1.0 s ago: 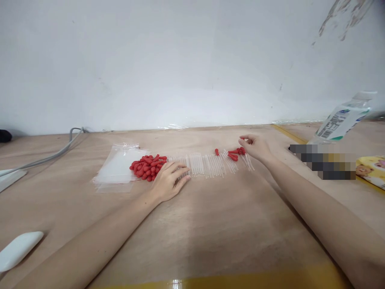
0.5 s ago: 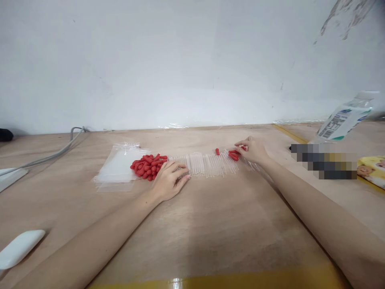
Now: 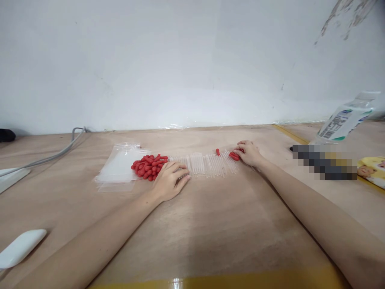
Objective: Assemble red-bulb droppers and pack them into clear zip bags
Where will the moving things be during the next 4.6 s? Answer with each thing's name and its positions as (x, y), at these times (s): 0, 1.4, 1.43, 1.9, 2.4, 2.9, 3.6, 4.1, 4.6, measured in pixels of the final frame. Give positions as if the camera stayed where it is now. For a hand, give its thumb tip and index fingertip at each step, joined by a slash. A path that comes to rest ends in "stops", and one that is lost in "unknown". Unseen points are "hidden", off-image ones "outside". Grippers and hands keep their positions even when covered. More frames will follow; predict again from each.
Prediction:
red rubber bulb: (236, 152) (207, 164) (208, 165) (203, 170) (204, 172) (204, 174) (205, 173) (203, 175) (229, 140)
clear dropper tube: hidden (187, 161) (188, 161) (192, 171) (195, 173) (195, 174) (195, 175) (194, 176) (224, 152)
left hand: (189, 176)/(190, 174) (188, 159)/(188, 161) (188, 161)/(188, 162) (187, 173)/(192, 171) (187, 176)/(195, 173) (187, 176)/(194, 174) (189, 177)/(194, 175) (189, 178)/(195, 175) (188, 176)/(191, 164)
right hand: (235, 150)/(233, 152) (210, 166)/(203, 163) (209, 166)/(202, 164) (204, 173)/(197, 170) (205, 174)/(199, 174) (203, 177)/(200, 175) (203, 176)/(200, 175) (201, 177)/(198, 176) (226, 135)/(228, 135)

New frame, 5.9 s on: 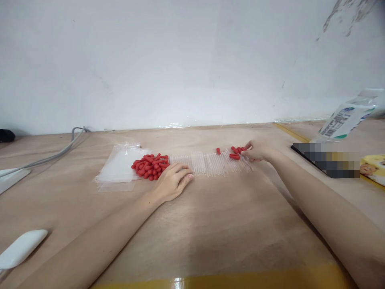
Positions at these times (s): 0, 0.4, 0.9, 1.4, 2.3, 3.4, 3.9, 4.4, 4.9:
red rubber bulb: (235, 156) (235, 156) (235, 150) (207, 168) (210, 167) (205, 171) stops
clear dropper tube: hidden hidden hidden hidden (184, 155) (194, 173) stops
left hand: (191, 176)/(194, 174) (191, 176)/(194, 174) (183, 169)/(184, 166) (181, 159)/(176, 159) (187, 150)/(188, 151) (187, 175)/(197, 175) (188, 176)/(196, 175) (190, 176)/(192, 175) (191, 176)/(193, 176)
right hand: (239, 155)/(243, 153) (236, 152)/(233, 153) (233, 143)/(232, 144) (208, 170)/(202, 166) (208, 169)/(205, 169) (204, 173)/(199, 174) (204, 175)/(198, 174) (206, 174)/(203, 174) (203, 176)/(199, 175)

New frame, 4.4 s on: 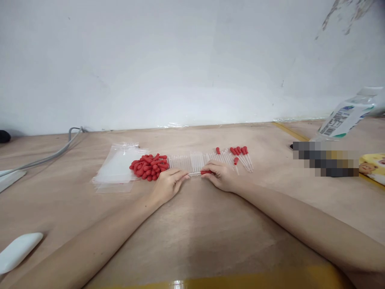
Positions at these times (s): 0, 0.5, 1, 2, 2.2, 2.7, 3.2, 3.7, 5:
red rubber bulb: (205, 172) (203, 174) (240, 130) hidden hidden hidden hidden hidden hidden
clear dropper tube: (194, 174) (192, 176) (227, 140) hidden hidden hidden hidden hidden hidden
red rubber bulb: (236, 161) (236, 161) (236, 161) (236, 161) (235, 152) (207, 167) (209, 168) (210, 165) (209, 173)
clear dropper tube: hidden hidden hidden hidden hidden hidden (192, 157) (194, 163) (194, 174)
left hand: (188, 177)/(190, 176) (189, 177)/(192, 177) (185, 175)/(189, 166) (185, 172)/(186, 170) (181, 168)/(181, 166) (183, 161)/(179, 161) (193, 154)/(186, 157) (191, 165)/(191, 165) (187, 176)/(191, 180)
right hand: (204, 174)/(201, 174) (201, 176)/(197, 176) (240, 124)/(236, 126) (236, 166)/(234, 163) (233, 157)/(233, 155) (205, 170)/(205, 169) (205, 170)/(204, 169) (206, 167)/(203, 167) (203, 177)/(202, 177)

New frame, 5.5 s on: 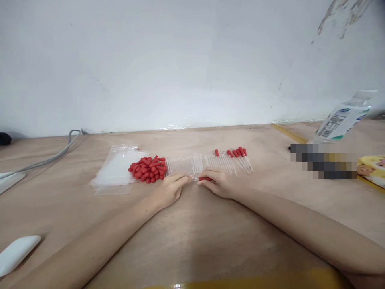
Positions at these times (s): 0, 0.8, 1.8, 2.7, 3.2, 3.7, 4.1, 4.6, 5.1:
red rubber bulb: (205, 179) (206, 175) (204, 179) (237, 139) (237, 146) hidden hidden hidden hidden
clear dropper tube: (193, 180) (194, 177) (193, 180) (244, 155) (245, 160) hidden hidden hidden hidden
red rubber bulb: hidden hidden hidden hidden hidden hidden (162, 161) (157, 160) (183, 169)
clear dropper tube: hidden hidden hidden hidden hidden (229, 163) (228, 155) (207, 165) (200, 168)
left hand: (185, 181)/(192, 183) (184, 180)/(193, 179) (189, 182)/(195, 180) (191, 178)/(194, 173) (191, 180)/(194, 177) (190, 178)/(191, 177) (169, 161)/(168, 159) (164, 156)/(163, 161) (187, 174)/(185, 171)
right hand: (200, 183)/(197, 181) (202, 180)/(197, 177) (199, 183)/(196, 182) (233, 137)/(240, 139) (234, 144)/(239, 146) (230, 164)/(234, 167) (226, 154)/(229, 158) (212, 168)/(209, 169) (209, 172)/(204, 170)

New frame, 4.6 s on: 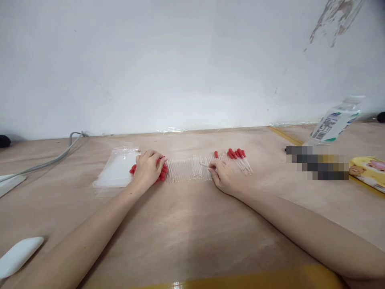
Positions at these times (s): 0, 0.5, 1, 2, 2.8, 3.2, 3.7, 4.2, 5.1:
red rubber bulb: (159, 161) (184, 170) (185, 172) (187, 180) (188, 183) (234, 147) hidden hidden hidden
clear dropper tube: (207, 166) (200, 169) (197, 173) (199, 178) (199, 181) (243, 155) hidden hidden hidden
clear dropper tube: hidden hidden hidden hidden hidden hidden hidden (226, 162) (201, 166)
left hand: (165, 157)/(164, 162) (187, 175)/(185, 172) (189, 176)/(188, 172) (193, 183)/(194, 181) (194, 184)/(195, 180) (188, 181)/(191, 175) (188, 181)/(191, 177) (170, 166)/(174, 164) (172, 162)/(173, 161)
right hand: (211, 169)/(209, 170) (209, 173)/(204, 172) (204, 178)/(201, 177) (205, 179)/(202, 181) (201, 182)/(201, 186) (237, 152)/(242, 158) (229, 157)/(234, 163) (227, 159)/(231, 162) (211, 170)/(205, 168)

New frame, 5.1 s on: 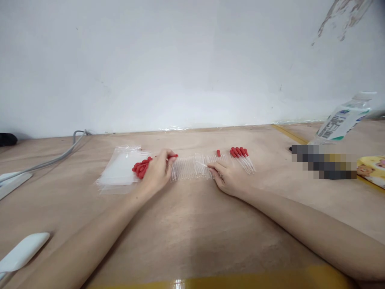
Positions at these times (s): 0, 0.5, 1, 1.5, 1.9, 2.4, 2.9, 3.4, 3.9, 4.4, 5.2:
red rubber bulb: (173, 156) (189, 173) (192, 180) (191, 183) (191, 183) (237, 144) (243, 151) stops
clear dropper tube: (203, 165) (200, 173) (202, 179) (202, 181) (201, 181) (245, 153) (250, 163) stops
clear dropper tube: hidden hidden hidden hidden hidden hidden hidden (229, 164) (225, 155) (208, 165) (204, 168)
red rubber bulb: hidden hidden hidden hidden hidden hidden hidden hidden hidden (163, 166) (192, 173)
left hand: (174, 160)/(176, 159) (190, 175)/(192, 174) (194, 181)/(195, 183) (196, 184)/(196, 184) (195, 185)/(196, 184) (189, 179)/(191, 172) (189, 179)/(191, 175) (189, 178)/(189, 174) (166, 159)/(163, 162) (172, 168)/(165, 164) (194, 182)/(194, 171)
right hand: (213, 169)/(207, 167) (210, 177)/(205, 176) (207, 178)/(204, 181) (206, 179)/(206, 183) (203, 181)/(206, 187) (242, 152)/(248, 157) (241, 158)/(249, 161) (231, 159)/(236, 162) (228, 157)/(229, 160) (214, 169)/(214, 172) (213, 170)/(208, 169)

